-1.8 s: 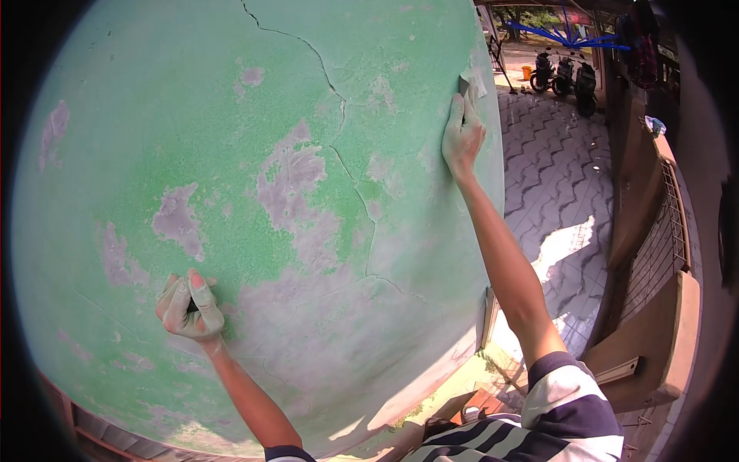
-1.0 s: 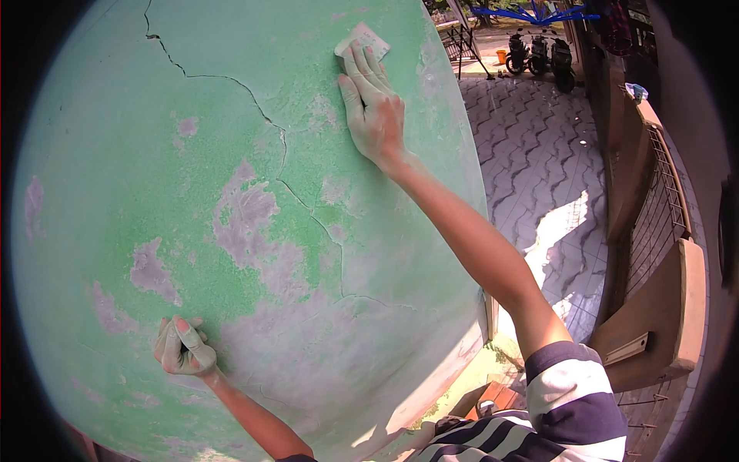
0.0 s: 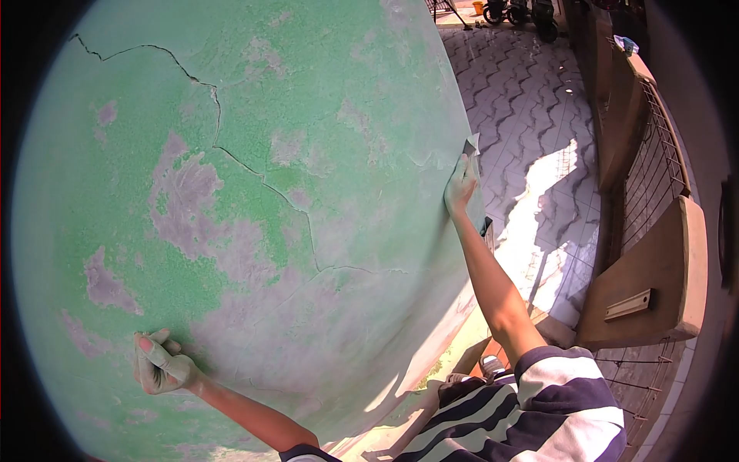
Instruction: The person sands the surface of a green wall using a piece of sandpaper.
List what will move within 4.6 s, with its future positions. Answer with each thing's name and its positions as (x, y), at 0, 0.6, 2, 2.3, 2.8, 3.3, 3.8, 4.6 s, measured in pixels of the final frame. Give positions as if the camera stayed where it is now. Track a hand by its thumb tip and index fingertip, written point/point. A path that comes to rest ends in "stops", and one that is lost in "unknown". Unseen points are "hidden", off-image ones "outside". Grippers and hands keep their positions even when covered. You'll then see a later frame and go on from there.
folded piece of sandpaper: (471, 147) (460, 120) (483, 185) (475, 135) (455, 71) outside (139, 104) (96, 231)
left hand: (136, 338)/(158, 329) (135, 337)/(161, 333) (135, 328)/(161, 329) (138, 325)/(164, 330) (140, 322)/(165, 325) (145, 325)/(168, 330) (170, 316)/(165, 323) (124, 249)/(101, 206)
right hand: (458, 155)/(459, 153) (451, 136)/(450, 133) (476, 181)/(472, 182) (471, 142)/(472, 140) (444, 72)/(445, 69) outside (163, 156)/(138, 123) (49, 156)/(91, 149)

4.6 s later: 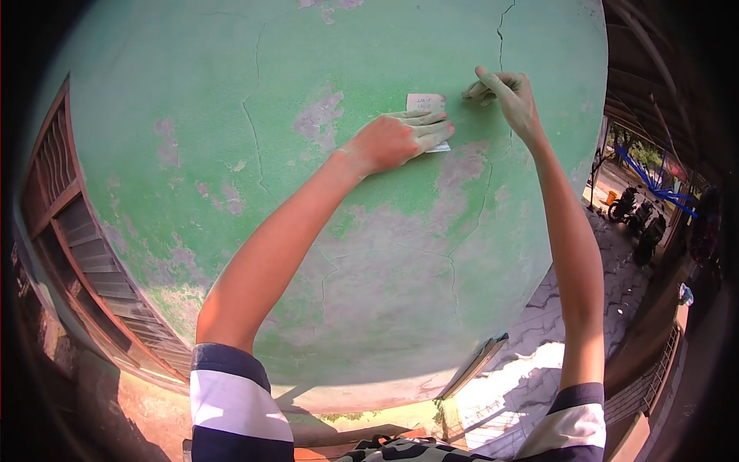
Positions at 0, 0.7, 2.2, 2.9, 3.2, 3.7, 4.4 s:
folded piece of sandpaper: (427, 118) (340, 29) (379, 4) (356, 0) (396, 92) (411, 86) (530, 6)
left hand: (425, 142)/(455, 123) (366, 59)/(368, 27) (387, 22)/outside (359, 21)/outside (389, 105)/(409, 78) (423, 117)/(435, 90) (445, 73)/(441, 43)
right hand: (472, 76)/(469, 98) (485, 46)/(490, 68) (487, 52)/(491, 73) (485, 53)/(490, 73) (483, 53)/(488, 74) (468, 66)/(472, 70) (513, 14)/outside

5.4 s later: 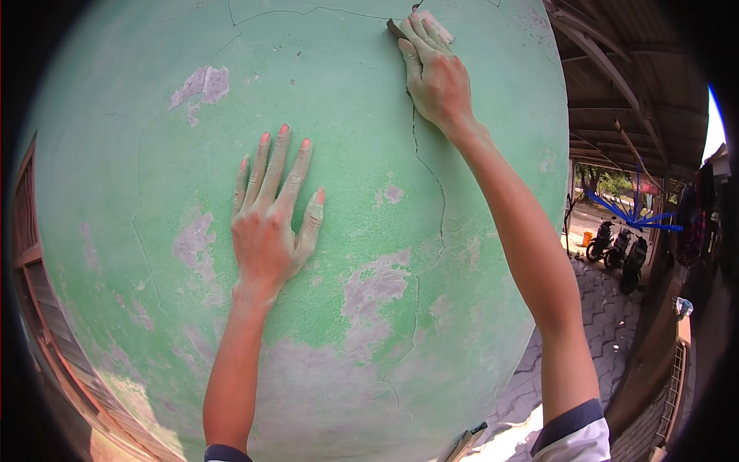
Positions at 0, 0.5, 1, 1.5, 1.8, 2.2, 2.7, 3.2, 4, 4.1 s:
folded piece of sandpaper: (421, 30) (441, 5) (412, 38) (429, 51) (397, 83) (329, 180) (394, 107) (408, 22) (450, 25) (457, 26)
left hand: (312, 193)/(307, 144) (298, 230)/(293, 182) (294, 248)/(287, 201) (287, 273)/(278, 230) (283, 285)/(274, 244) (291, 258)/(299, 222) (372, 101)/(377, 118) (346, 39)/(352, 3) (352, 23)/outside (353, 25)/outside
right hand: (414, 36)/(415, 16) (432, 6)/outside (415, 51)/(415, 25) (438, 63)/(438, 42) (422, 81)/(423, 56) (354, 198)/(359, 168) (360, 144)/(359, 88) (398, 29)/(403, 7) (443, 14)/(449, 5) (429, 26)/(438, 12)

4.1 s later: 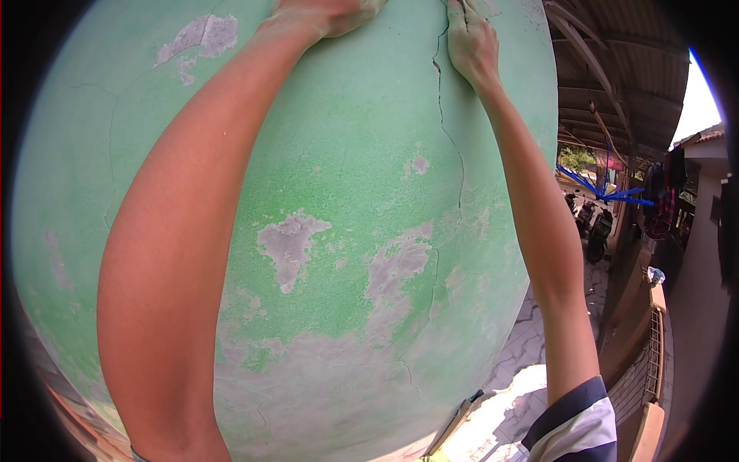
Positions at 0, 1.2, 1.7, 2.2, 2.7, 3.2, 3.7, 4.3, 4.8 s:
folded piece of sandpaper: (480, 7) hidden hidden (543, 39) (506, 6) outside outside outside outside
left hand: outside outside (447, 4)/outside (440, 6)/outside (452, 7)/outside outside outside outside outside
right hand: (456, 2)/outside (495, 18)/(497, 2) (500, 6)/outside (516, 27)/(514, 15) (515, 13)/outside outside outside outside outside

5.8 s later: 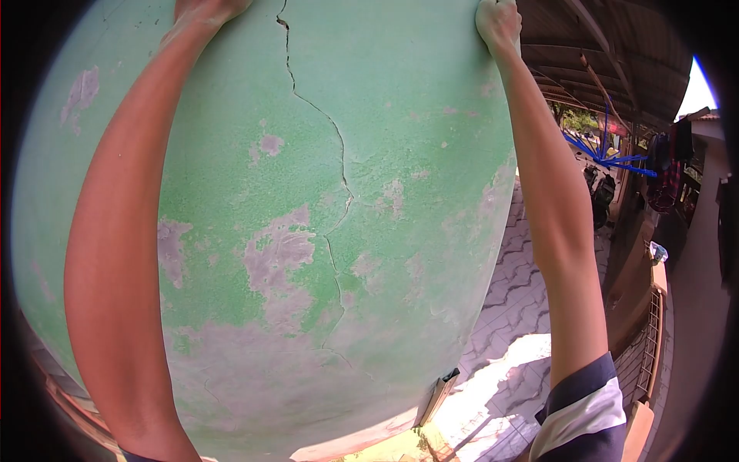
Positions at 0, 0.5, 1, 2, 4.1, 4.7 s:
folded piece of sandpaper: outside (463, 4) outside outside (364, 37) outside
right hand: outside (476, 19)/(481, 3) outside outside (381, 55)/(377, 17) outside

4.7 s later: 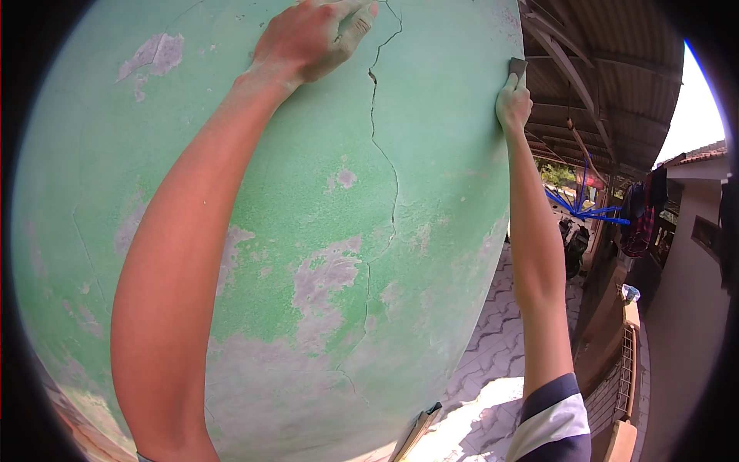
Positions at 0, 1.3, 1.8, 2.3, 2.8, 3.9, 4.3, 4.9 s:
folded piece of sandpaper: (517, 69) hidden hidden (521, 85) (518, 113) (448, 130) (412, 121) (332, 4)
left hand: (371, 13)/outside (371, 13)/outside (368, 9)/outside (365, 10)/outside (348, 21)/outside (358, 35)/(346, 11) (338, 51)/(334, 17) (251, 54)/(256, 7)
right hand: (508, 76)/(513, 74) (448, 11)/(451, 3) (447, 23)/(446, 12) (510, 87)/(511, 76) (507, 128)/(515, 113) (439, 146)/(448, 118) (401, 129)/(402, 97) (329, 29)/(335, 1)

